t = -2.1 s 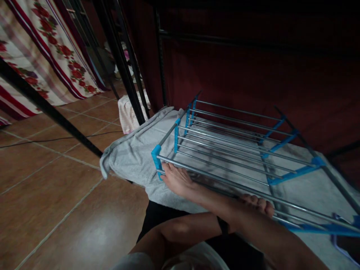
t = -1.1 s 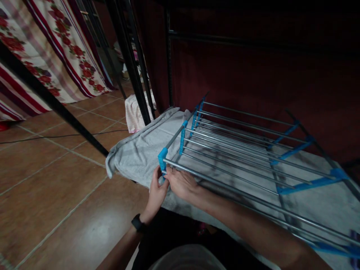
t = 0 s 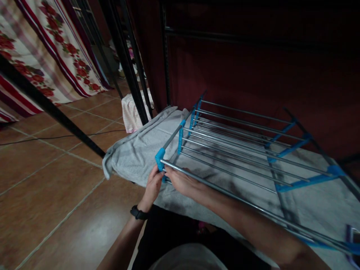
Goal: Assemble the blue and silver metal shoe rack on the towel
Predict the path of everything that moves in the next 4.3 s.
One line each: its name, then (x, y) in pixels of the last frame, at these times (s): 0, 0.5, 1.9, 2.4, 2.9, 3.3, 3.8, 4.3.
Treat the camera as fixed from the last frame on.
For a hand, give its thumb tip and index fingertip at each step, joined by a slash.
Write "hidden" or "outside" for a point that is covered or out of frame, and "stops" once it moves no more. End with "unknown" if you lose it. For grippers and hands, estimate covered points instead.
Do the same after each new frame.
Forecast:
blue and silver metal shoe rack: (236, 165) (236, 166) (225, 150) (232, 150) (242, 152) (243, 150) (250, 152) (246, 152)
right hand: (165, 174)/(162, 170) (167, 174)/(165, 171) (168, 171)/(168, 174) (214, 206)/(208, 190) (313, 250)/(298, 237) outside outside outside

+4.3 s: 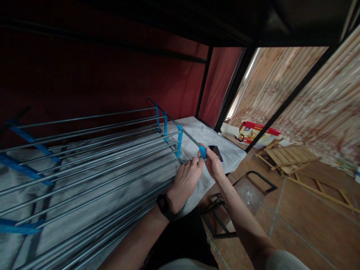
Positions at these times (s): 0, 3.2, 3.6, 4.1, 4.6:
blue and silver metal shoe rack: (111, 165) (116, 163) (117, 165) (117, 165) (119, 170)
left hand: (195, 168)/(201, 160) (199, 159)/(199, 159) (199, 160)/(200, 158) (167, 201)/(174, 188) (165, 202)/(174, 187)

